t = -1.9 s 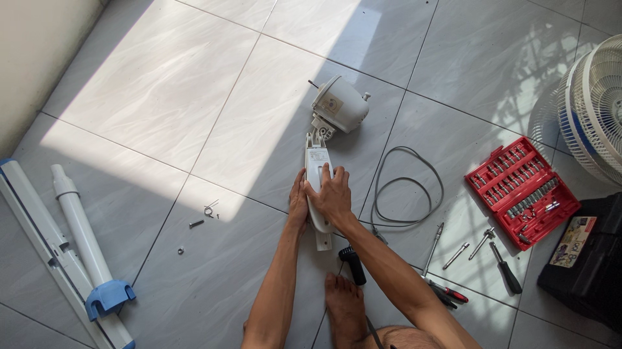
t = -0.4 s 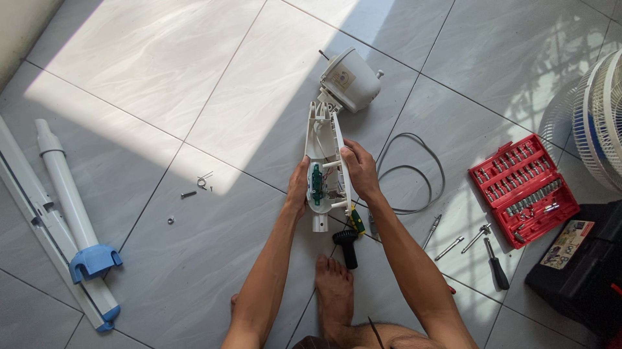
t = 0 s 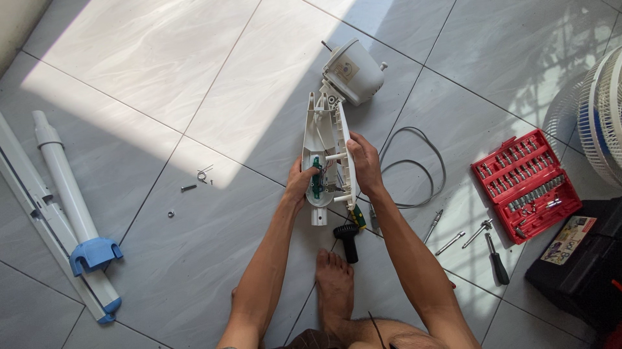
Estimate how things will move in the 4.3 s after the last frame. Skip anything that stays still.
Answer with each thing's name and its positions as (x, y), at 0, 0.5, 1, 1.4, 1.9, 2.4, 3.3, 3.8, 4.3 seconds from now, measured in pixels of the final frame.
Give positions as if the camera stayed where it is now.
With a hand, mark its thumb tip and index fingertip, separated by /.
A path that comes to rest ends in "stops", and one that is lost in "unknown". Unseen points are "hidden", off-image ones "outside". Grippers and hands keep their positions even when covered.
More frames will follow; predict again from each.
left hand: (319, 170)/(315, 152) (322, 176)/(314, 155) (319, 173)/(317, 155) (326, 178)/(311, 156) (315, 170)/(302, 147) (301, 164)/(304, 147) (303, 164)/(307, 146) (313, 160)/(303, 140) (308, 157)/(303, 136)
right hand: (351, 141)/(342, 131) (353, 140)/(346, 130) (310, 163)/(333, 136) (309, 166)/(336, 142) (306, 163)/(335, 141) (307, 164)/(335, 141) (307, 158)/(330, 136) (334, 145)/(339, 136) (324, 159)/(329, 138)

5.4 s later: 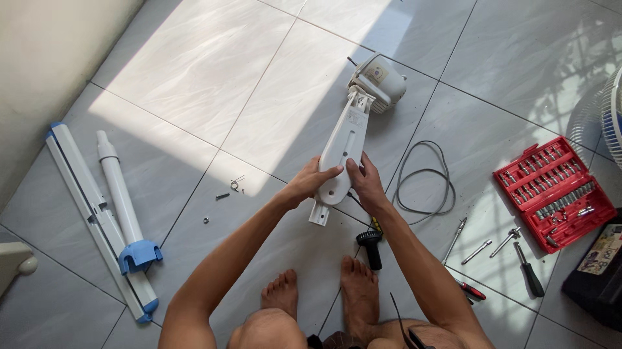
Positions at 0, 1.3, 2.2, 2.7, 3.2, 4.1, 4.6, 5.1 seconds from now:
white plastic fan neck housing: (342, 155) (323, 172) (312, 161) (323, 156) (332, 163) stops
left hand: (342, 167)/(326, 162) (329, 178)/(322, 168) (251, 173)/(240, 165) (245, 177)/(245, 171) (252, 170)/(252, 171) (398, 145)/(402, 148) (350, 145)/(342, 139) (316, 154)/(313, 151)
right hand: (350, 160)/(348, 149) (339, 173)/(339, 165) (331, 156)/(330, 149) (341, 151)/(347, 141) (355, 156)/(364, 142) (389, 157)/(399, 132) (353, 152)/(352, 141) (338, 151)/(337, 147)

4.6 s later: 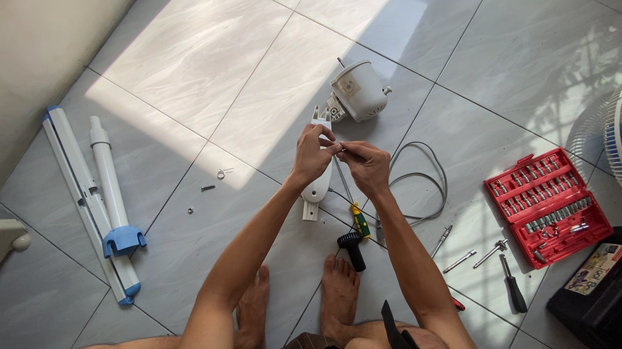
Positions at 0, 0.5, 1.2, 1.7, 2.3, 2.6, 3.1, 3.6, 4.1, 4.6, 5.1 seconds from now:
white plastic fan neck housing: (318, 179) (318, 179) (318, 179) (317, 164) (313, 162) (310, 161) (308, 162) stops
yellow and green screwdriver: (357, 212) (357, 212) (357, 212) (357, 212) (359, 213) (367, 204) (363, 190) (400, 149) (355, 174) (336, 172) (328, 172)
left hand: (340, 146)/(332, 139) (307, 153)/(304, 150) (295, 161)/(295, 157) (317, 164)/(316, 174) (312, 171)/(313, 166) (308, 172)/(309, 164) (301, 177)/(300, 165) stops
right hand: (341, 153)/(340, 143) (328, 152)/(327, 148) (326, 163)/(319, 157) (326, 163)/(321, 157) (357, 220)/(367, 217) (364, 215)/(373, 210) (356, 195)/(357, 202) (413, 162)/(418, 151) (361, 184)/(367, 179) (337, 185)/(341, 185) (330, 190)/(335, 186)

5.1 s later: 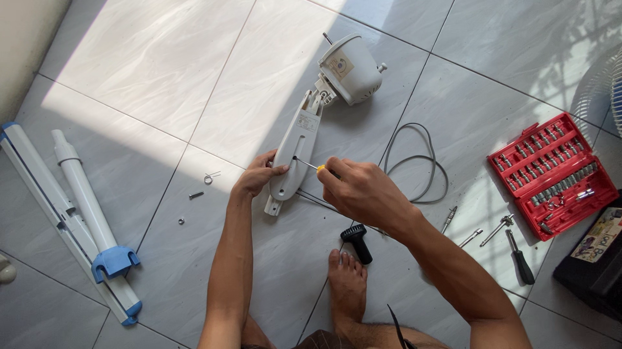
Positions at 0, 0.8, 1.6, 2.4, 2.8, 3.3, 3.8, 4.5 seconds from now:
yellow and green screwdriver: (322, 170) (322, 172) (331, 151) (335, 180) (331, 170) (340, 165) (314, 177) (323, 174)
left hand: (289, 168)/(288, 151) (288, 170)/(286, 152) (293, 164)/(293, 157) (303, 156)/(302, 144) (304, 157)/(302, 139) (304, 162)/(302, 144) stops
right hand: (326, 184)/(331, 180) (323, 190)/(334, 171) (339, 151)/(335, 133) (352, 178)/(356, 161) (363, 178)/(354, 157) (365, 167)/(369, 149) (323, 182)/(340, 166) (340, 173)/(349, 166)

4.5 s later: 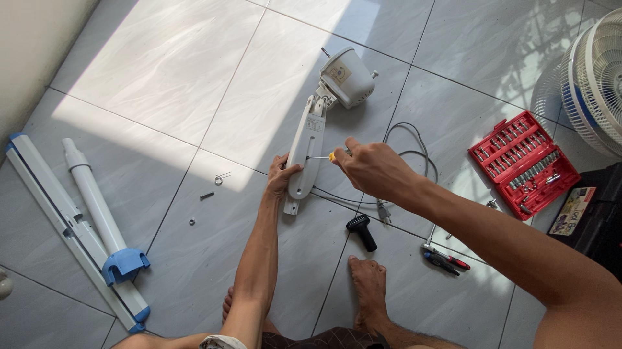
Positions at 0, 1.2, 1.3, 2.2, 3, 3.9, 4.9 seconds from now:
right hand: (343, 163)/(350, 157) (354, 159)/(333, 153) (351, 160)/(333, 151) (348, 172)/(353, 162) (350, 165)/(341, 158) (340, 151)/(333, 141) (352, 150)/(366, 158)

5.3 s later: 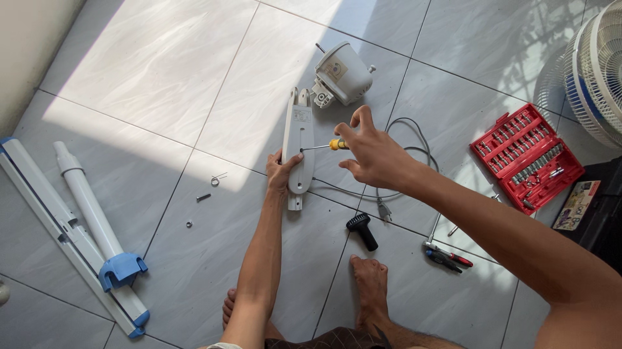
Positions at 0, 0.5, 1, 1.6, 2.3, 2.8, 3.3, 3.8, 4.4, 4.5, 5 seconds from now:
white plastic fan neck housing: (299, 149) (300, 150) (300, 151) (303, 147) (300, 141) (293, 141) (294, 131) (294, 131) (291, 139) stops
yellow and green screwdriver: (335, 144) (335, 149) (338, 136) (380, 114) (344, 144) (332, 138) (340, 137) (312, 141) (312, 141) (310, 146) (305, 152)
left hand: (303, 154)/(294, 147) (304, 157)/(295, 146) (305, 156)/(295, 149) (314, 154)/(292, 150) (308, 135)/(288, 147) (300, 171)/(286, 176) (289, 158)/(291, 143) (295, 150)/(303, 136) (280, 149)/(284, 142) (272, 156)/(274, 153) (284, 162)/(282, 159)
right hand: (345, 158)/(341, 137) (349, 158)/(359, 155) (347, 145)/(347, 126) (386, 124)/(394, 125) (339, 152)/(345, 150) (334, 147)/(338, 138) (326, 157)/(332, 154) (297, 160)/(304, 154) (293, 154)/(299, 153) (296, 160)/(300, 158) (291, 168)/(298, 165)

